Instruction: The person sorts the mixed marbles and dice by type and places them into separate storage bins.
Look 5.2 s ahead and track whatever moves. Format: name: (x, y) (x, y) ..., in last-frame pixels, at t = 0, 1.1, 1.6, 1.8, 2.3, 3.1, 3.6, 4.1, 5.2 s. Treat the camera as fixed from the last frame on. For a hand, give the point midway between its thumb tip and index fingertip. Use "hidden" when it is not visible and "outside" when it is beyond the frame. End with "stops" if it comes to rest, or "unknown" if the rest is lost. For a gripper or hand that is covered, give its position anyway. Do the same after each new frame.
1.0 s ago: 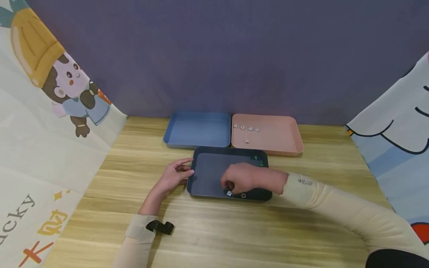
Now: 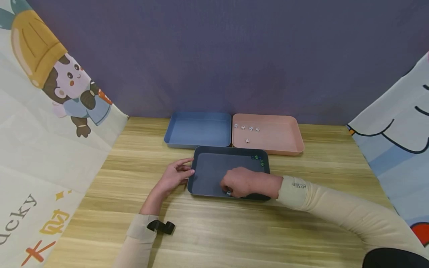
white die: (229, 194) (242, 144) (249, 132) (250, 129) (251, 129) (249, 132) stops
white die: (244, 195) (244, 195) (244, 195) (244, 195) (244, 195) (244, 195) (244, 195) (244, 195) (241, 172)
right hand: (231, 195) (245, 147) (251, 134) (253, 132) (257, 128) (249, 147) (245, 183) (245, 195) (243, 174)

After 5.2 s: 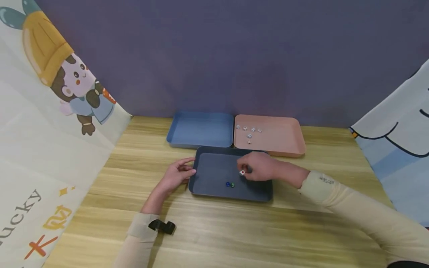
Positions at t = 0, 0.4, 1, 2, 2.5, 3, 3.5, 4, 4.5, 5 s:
white die: (242, 173) (248, 154) (253, 138) (255, 128) (250, 129) stops
right hand: (244, 174) (251, 156) (255, 140) (259, 129) (259, 128) (260, 124) (268, 134) (278, 147) (274, 162) (274, 163)

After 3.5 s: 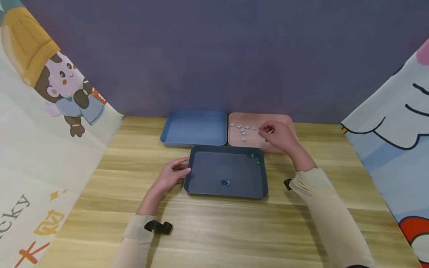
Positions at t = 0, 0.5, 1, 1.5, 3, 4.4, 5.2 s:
blue marble: (223, 182) (223, 182) (223, 182) (223, 182) (223, 182) (233, 155) (225, 129)
left hand: (192, 164) (195, 160) (196, 160) (196, 160) (232, 178) (236, 156) (229, 127)
right hand: (262, 130) (272, 142) (269, 157) stops

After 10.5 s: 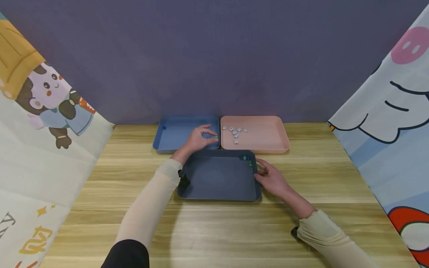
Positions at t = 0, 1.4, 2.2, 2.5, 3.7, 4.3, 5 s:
green glass marble: (216, 138) hidden hidden hidden (214, 148) hidden hidden
green glass marble: (251, 165) (251, 165) hidden hidden (248, 164) (231, 144) (218, 138)
left hand: (219, 138) (246, 154) (252, 165) (252, 167) (252, 164) (234, 146) (219, 139)

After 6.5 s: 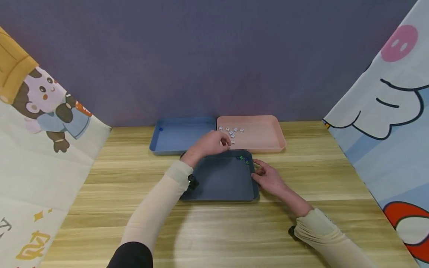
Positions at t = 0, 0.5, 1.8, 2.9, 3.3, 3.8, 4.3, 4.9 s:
green glass marble: (179, 142) (158, 144) (158, 144) hidden hidden hidden hidden hidden
green glass marble: (241, 157) (241, 157) (238, 159) (218, 141) (217, 140) (216, 140) hidden hidden
left hand: (232, 147) (239, 156) (240, 161) (220, 144) (219, 142) (219, 142) (237, 152) (245, 159)

